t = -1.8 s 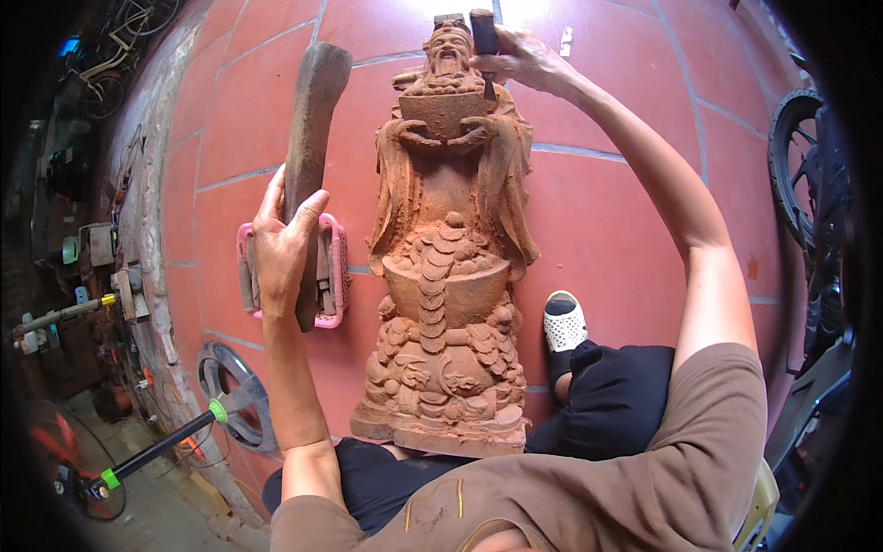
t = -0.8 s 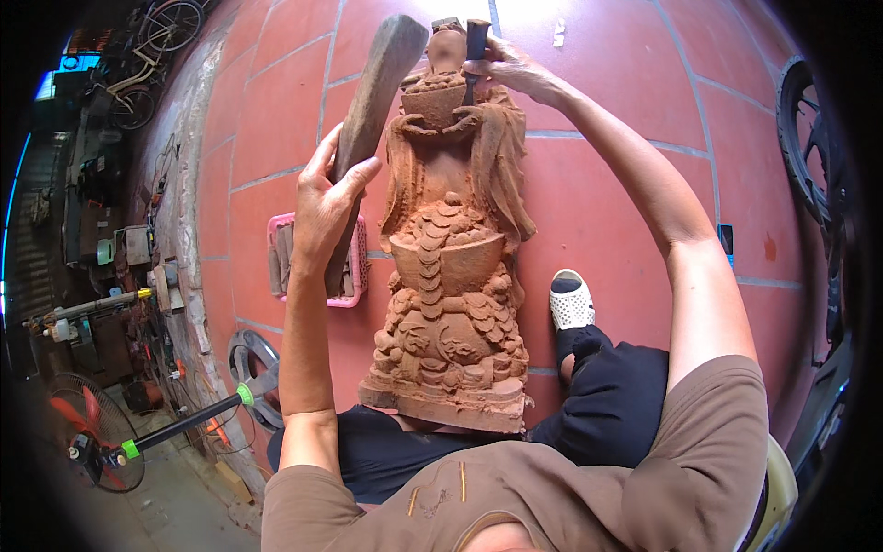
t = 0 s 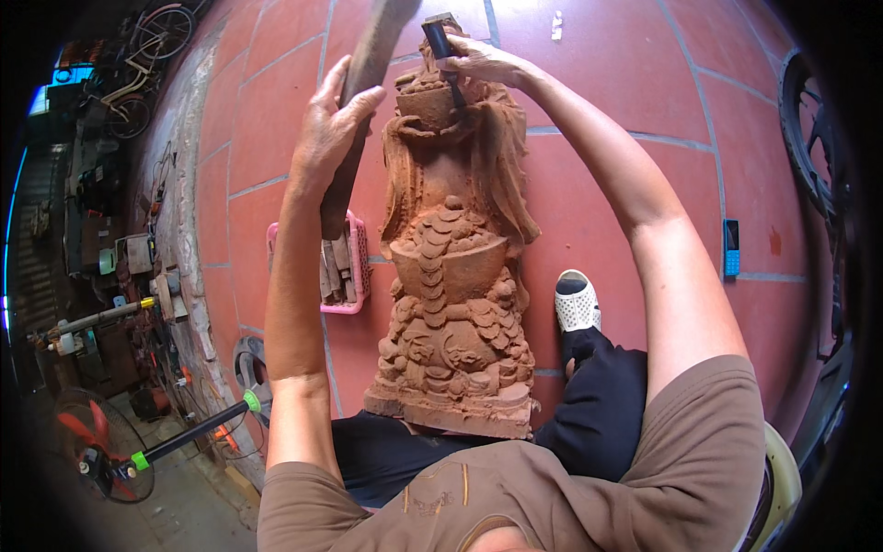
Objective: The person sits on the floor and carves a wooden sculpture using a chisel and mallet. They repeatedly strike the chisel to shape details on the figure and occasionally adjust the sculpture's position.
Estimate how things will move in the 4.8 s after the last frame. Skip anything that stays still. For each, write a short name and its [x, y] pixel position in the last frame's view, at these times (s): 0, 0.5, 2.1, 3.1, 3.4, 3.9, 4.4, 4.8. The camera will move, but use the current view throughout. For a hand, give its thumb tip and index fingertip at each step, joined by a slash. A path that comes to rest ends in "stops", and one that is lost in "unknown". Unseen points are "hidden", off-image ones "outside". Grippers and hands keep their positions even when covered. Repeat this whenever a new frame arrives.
wooden mallet: [359, 99] [370, 97] [408, 232] [409, 232] [411, 227] stops
dark-handled chisel: [446, 61] [453, 59] [531, 74] [521, 74] [506, 80] [503, 65] stops
left hand: [383, 88]/[354, 60] [401, 87]/[369, 49] [421, 230]/[403, 206] [423, 233]/[399, 209] [426, 226]/[407, 202] stops
right hand: [434, 63]/[443, 58] [444, 63]/[444, 53] [516, 67]/[516, 70] [502, 84]/[505, 74] [504, 95]/[501, 87] [492, 78]/[492, 71] stops

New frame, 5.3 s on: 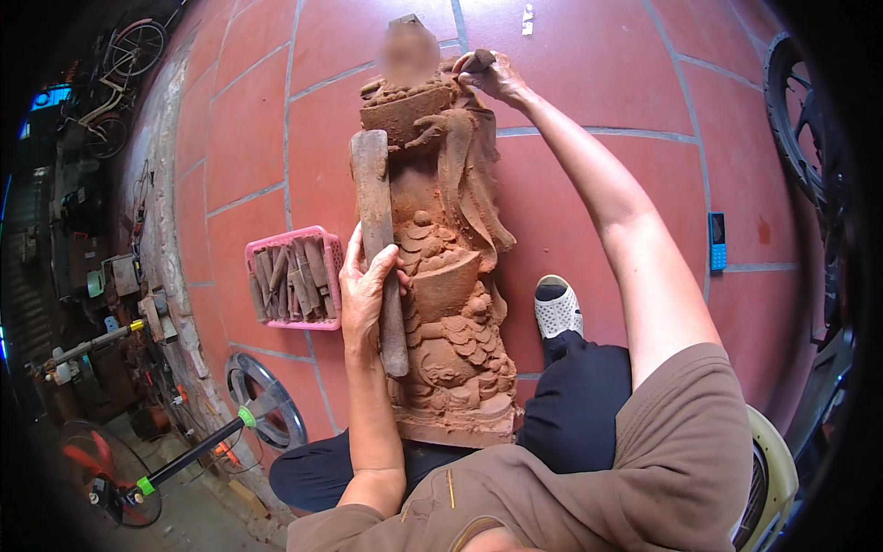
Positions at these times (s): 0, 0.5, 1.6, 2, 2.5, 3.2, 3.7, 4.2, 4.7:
dark-handled chisel: [475, 66] [468, 61] [489, 70] [477, 86] [483, 90] [472, 74] [498, 73] [505, 86] [511, 72]
right hand: [460, 78]/[461, 73] [458, 73]/[452, 66] [466, 84]/[465, 78] [461, 90]/[459, 78] [465, 97]/[461, 85] [459, 80]/[456, 71] [476, 68]/[475, 72] [484, 75]/[486, 82] [490, 74]/[494, 80]

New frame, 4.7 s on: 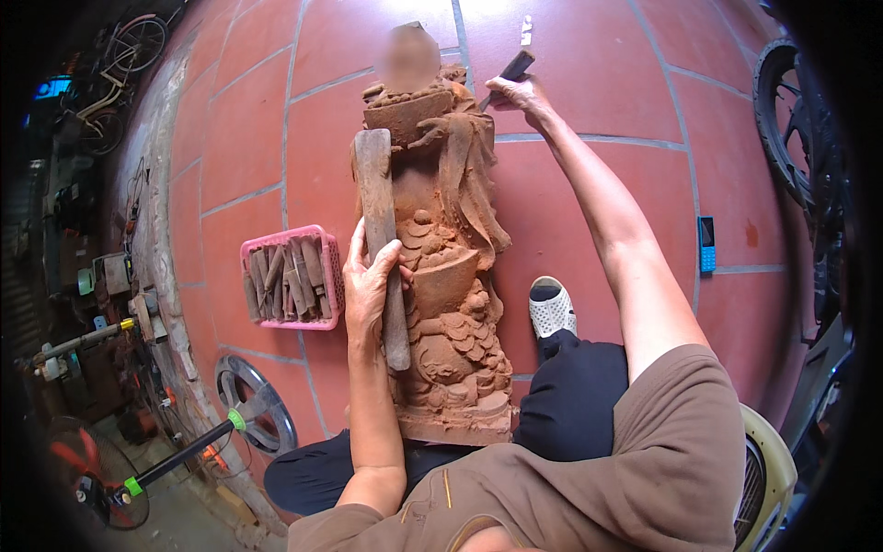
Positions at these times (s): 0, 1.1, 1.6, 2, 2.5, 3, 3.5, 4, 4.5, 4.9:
wooden mallet: [382, 244] [385, 240] [383, 241] [379, 273] [383, 266] stops
dark-handled chisel: [506, 80] [514, 112] [529, 123] [528, 141] [527, 133] [530, 136] [519, 153] [510, 176] stops
left hand: [398, 243]/[372, 219] [402, 242]/[379, 209] [401, 243]/[377, 211] [397, 276]/[361, 246] [401, 275]/[377, 248] [400, 274]/[382, 249] [401, 274]/[376, 244] [399, 273]/[385, 252] [401, 273]/[377, 244] [400, 273]/[384, 249]
right hand: [486, 82]/[490, 87] [501, 103]/[500, 109] [514, 116]/[514, 122] [508, 125]/[506, 132] [509, 119]/[507, 125] [509, 121]/[509, 128] [500, 141]/[499, 147] [483, 172]/[492, 175] [481, 185]/[491, 182] [481, 182]/[490, 179]

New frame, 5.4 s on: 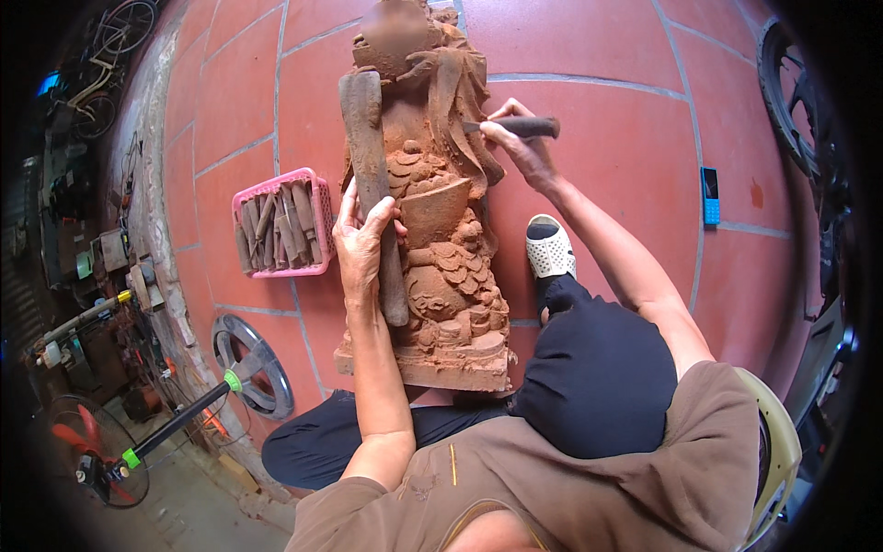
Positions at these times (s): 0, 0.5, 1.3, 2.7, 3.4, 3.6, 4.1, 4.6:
dark-handled chisel: [512, 127] [508, 121] [523, 152] [497, 131] [509, 172] [496, 138] [508, 158] [515, 174]
right hand: [482, 122]/[491, 121] [480, 120]/[489, 119] [496, 147]/[503, 146] [473, 128]/[479, 125] [484, 158]/[487, 154] [473, 135]/[476, 129] [483, 152]/[488, 146] [488, 169]/[490, 160]

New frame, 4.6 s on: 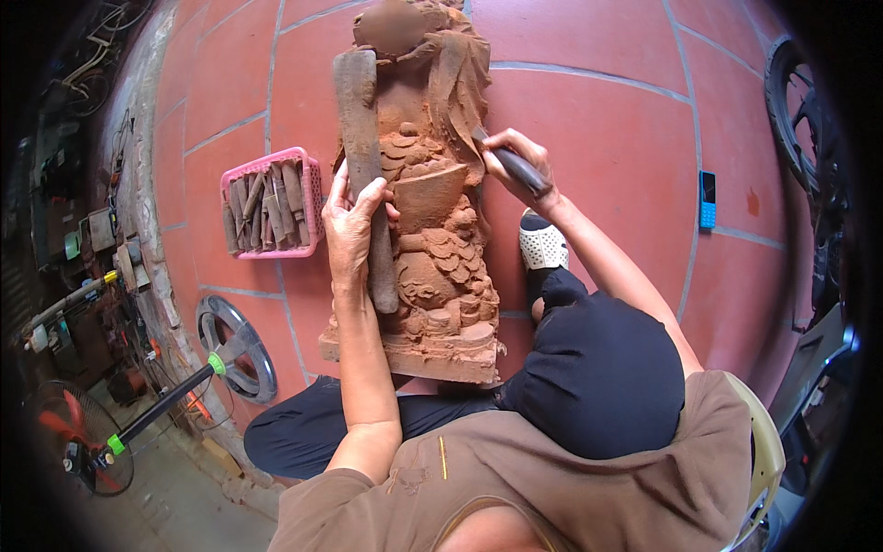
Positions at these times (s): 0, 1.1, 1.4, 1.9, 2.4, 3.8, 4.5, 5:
dark-handled chisel: [513, 164] [536, 153] [531, 138] [531, 143] [528, 144] [500, 117] [507, 98] [509, 100]
right hand: [486, 157]/[488, 148] [506, 146]/[507, 143] [513, 129]/[509, 127] [511, 132]/[505, 130] [510, 134]/[504, 131] [470, 110]/[472, 109] [480, 84]/[481, 83] [479, 92]/[477, 95]

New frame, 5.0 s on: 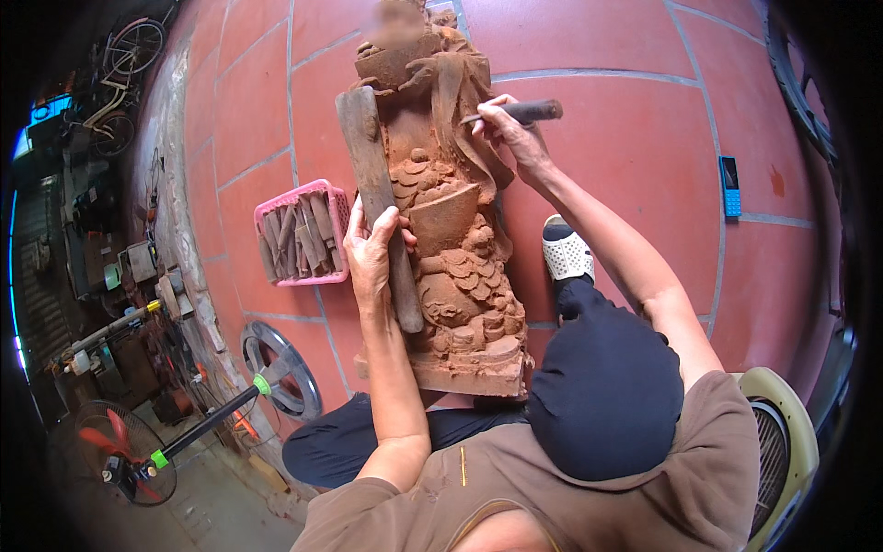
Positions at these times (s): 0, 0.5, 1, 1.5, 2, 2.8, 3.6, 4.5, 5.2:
dark-handled chisel: [513, 113] [502, 97] [506, 121] [511, 111] [512, 107] [494, 84] [490, 117] [480, 42] [469, 55]
right hand: [482, 110]/[481, 112] [471, 92]/[475, 86] [472, 123]/[474, 121] [479, 108]/[479, 106] [480, 100]/[482, 99] [460, 91]/[464, 80] [466, 125]/[468, 116] [451, 54]/[461, 57] [455, 54]/[458, 65]

